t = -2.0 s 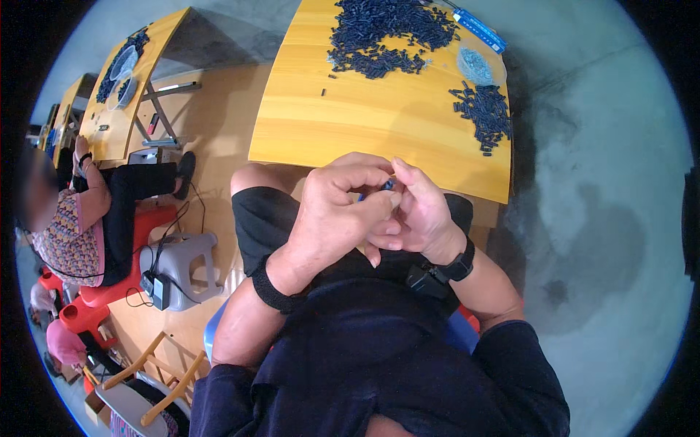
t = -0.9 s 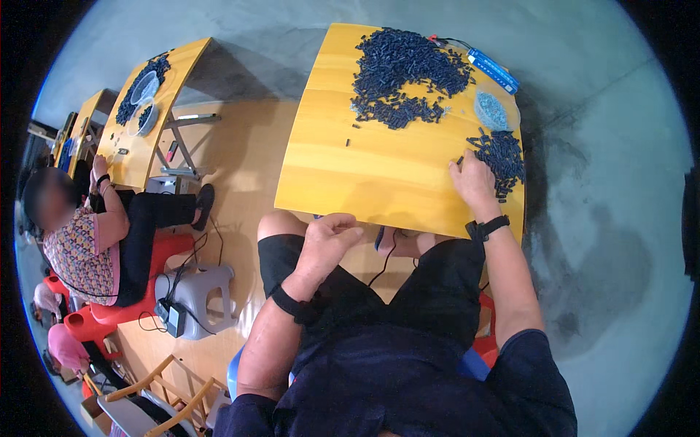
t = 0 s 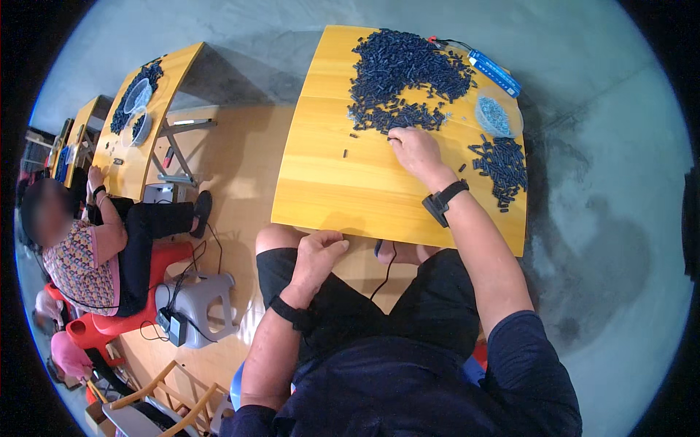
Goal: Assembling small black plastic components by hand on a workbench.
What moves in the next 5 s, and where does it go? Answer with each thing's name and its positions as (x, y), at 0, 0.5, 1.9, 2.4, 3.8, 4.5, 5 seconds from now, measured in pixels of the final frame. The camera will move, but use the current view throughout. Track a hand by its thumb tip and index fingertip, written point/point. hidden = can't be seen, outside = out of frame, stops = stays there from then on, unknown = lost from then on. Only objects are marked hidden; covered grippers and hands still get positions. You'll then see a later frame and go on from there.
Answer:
small black plastic component: (390, 139) (386, 141) (370, 228) (360, 232) (347, 226) (372, 248) (365, 242)
tiny metal spring: hidden hidden hidden hidden hidden (395, 243) (382, 251)
left hand: (345, 242)/(344, 240) (349, 242)/(345, 238) (366, 237)/(368, 227) (358, 236)/(362, 228) (349, 232)/(351, 225) (375, 256)/(374, 245) (369, 251)/(370, 244)
right hand: (393, 141)/(394, 140) (390, 147)/(395, 143) (375, 234)/(374, 232) (367, 244)/(363, 238) (447, 130)/(449, 133) (408, 241)/(400, 244) (392, 251)/(390, 252)

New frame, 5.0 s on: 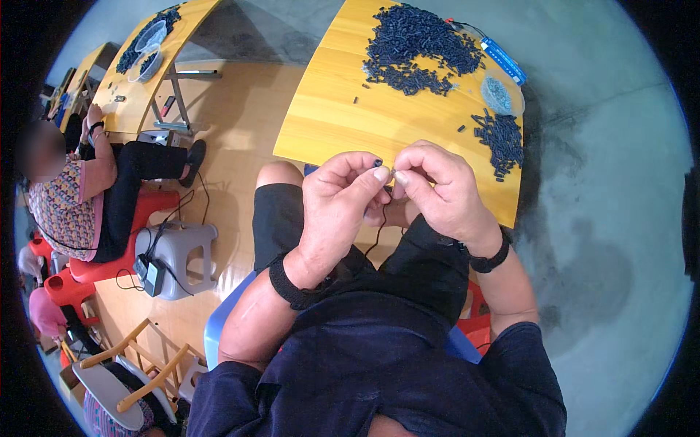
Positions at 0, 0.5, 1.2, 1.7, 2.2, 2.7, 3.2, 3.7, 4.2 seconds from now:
small black plastic component: (377, 163) (379, 165) (370, 165) (383, 174) (386, 182) (386, 184) (386, 181) (382, 184) (369, 171)
left hand: (380, 171)/(382, 166) (382, 173)/(381, 165) (372, 171)/(372, 163) (381, 184)/(384, 172) (384, 194)/(387, 179) (385, 194)/(389, 183) (383, 190)/(389, 181) (382, 190)/(388, 182) (369, 179)/(376, 174)
right hand: (404, 173)/(401, 173) (401, 178)/(402, 178) (405, 157)/(395, 157) (407, 164)/(395, 164) (401, 174)/(391, 175) (399, 181)/(390, 180) (401, 181)/(392, 175) (393, 191)/(388, 183) (387, 159)/(383, 156)

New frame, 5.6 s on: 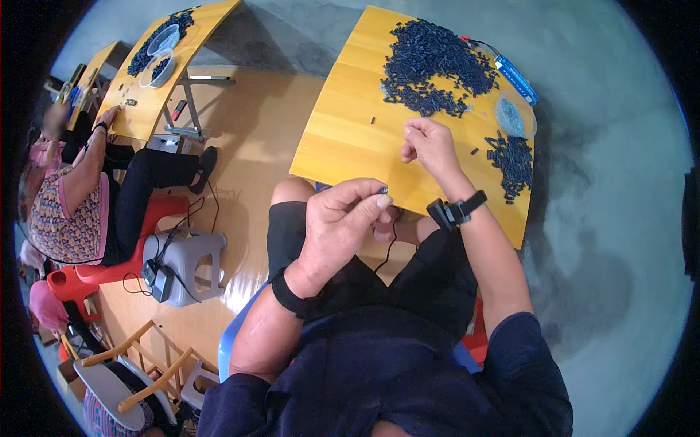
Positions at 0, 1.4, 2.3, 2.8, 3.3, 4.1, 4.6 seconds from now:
small black plastic component: (384, 190) (396, 204) stops
left hand: (384, 202)/(387, 191) (395, 213)/(401, 207) (395, 211)/(402, 205) (395, 212)/(402, 205) (398, 216)/(404, 210) stops
right hand: (406, 131)/(403, 133) (413, 198)/(406, 195) (417, 197)/(409, 189) (413, 203)/(405, 195) (412, 208)/(404, 204) stops

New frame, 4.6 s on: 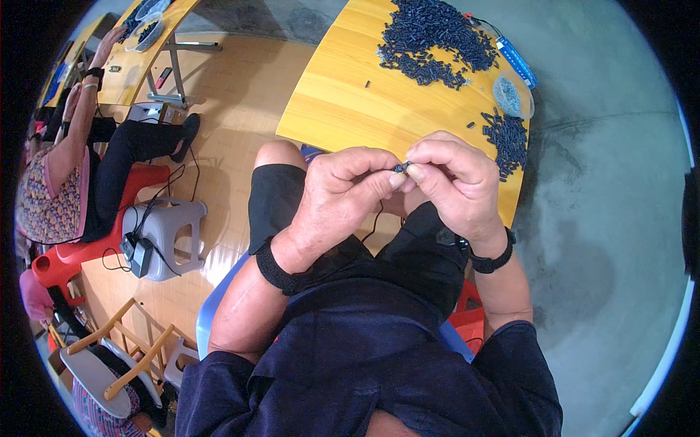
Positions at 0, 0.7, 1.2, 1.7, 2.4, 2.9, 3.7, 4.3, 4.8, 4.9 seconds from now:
small black plastic component: (398, 168) (406, 175) (408, 176) (405, 176) (408, 182) (408, 185) (415, 186) (415, 182) (402, 178) (400, 178)
thin black plastic insert: (406, 165) (414, 172) (417, 173) (415, 180) (422, 184) (418, 186) (421, 186) hidden hidden hidden
left hand: (400, 178)/(405, 170) (405, 182)/(410, 181) (401, 185)/(406, 178) (399, 185)/(406, 177) (399, 191)/(405, 181) (401, 194)/(406, 185) (409, 195)/(411, 187) (409, 197)/(413, 179) (402, 192)/(404, 176) (401, 191)/(402, 176)
right hand: (416, 167)/(409, 162) (422, 175)/(414, 167) (425, 178)/(417, 170) (424, 186)/(416, 180) (435, 186)/(426, 179) (429, 187)/(420, 184) (432, 183)/(424, 176) (436, 174)/(423, 169) (427, 166)/(412, 165) (424, 165)/(410, 164)

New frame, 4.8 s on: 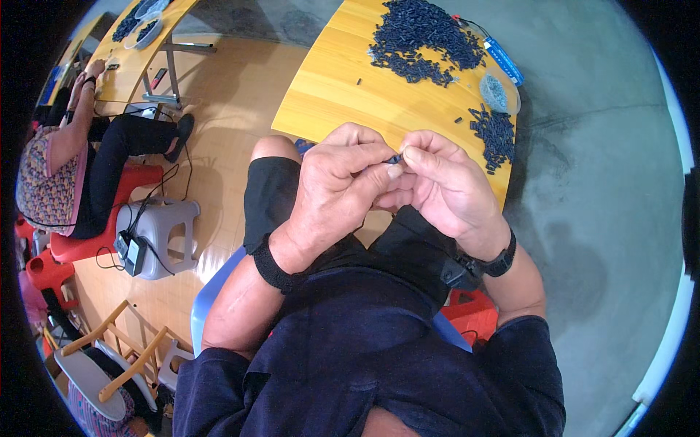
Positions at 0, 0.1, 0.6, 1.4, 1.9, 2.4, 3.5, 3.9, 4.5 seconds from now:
small black plastic component: (394, 160) (392, 160) (383, 160) (380, 164) (381, 163) (377, 169) (386, 163) (391, 164) (397, 163)
left hand: (394, 173)/(396, 159) (393, 173)/(394, 159) (385, 173)/(384, 160) (383, 178)/(376, 166) (376, 172)/(378, 162) (379, 182)/(380, 169) (388, 177)/(387, 164) (393, 175)/(391, 161) (398, 176)/(402, 162)
right hand: (416, 147)/(403, 147) (414, 147)/(401, 147) (408, 146)/(397, 146) (403, 149)/(391, 153) (401, 150)/(385, 153) (404, 153)/(391, 155) (406, 154)/(394, 153) (408, 149)/(391, 170) (406, 149)/(397, 190)

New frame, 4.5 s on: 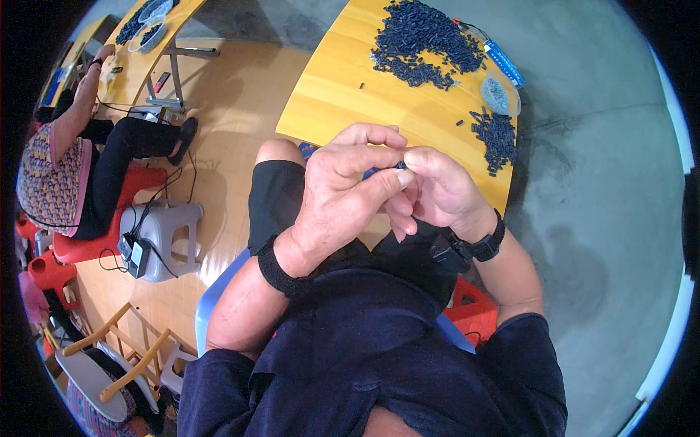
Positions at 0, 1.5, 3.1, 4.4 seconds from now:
small black plastic component: (400, 165) (373, 175) hidden (467, 125)
left hand: (401, 178)/(405, 164) (381, 182)/(384, 177) unknown
right hand: (409, 152)/(400, 192) (390, 153)/(374, 187) (429, 105)/(429, 101) (413, 110)/(413, 110)

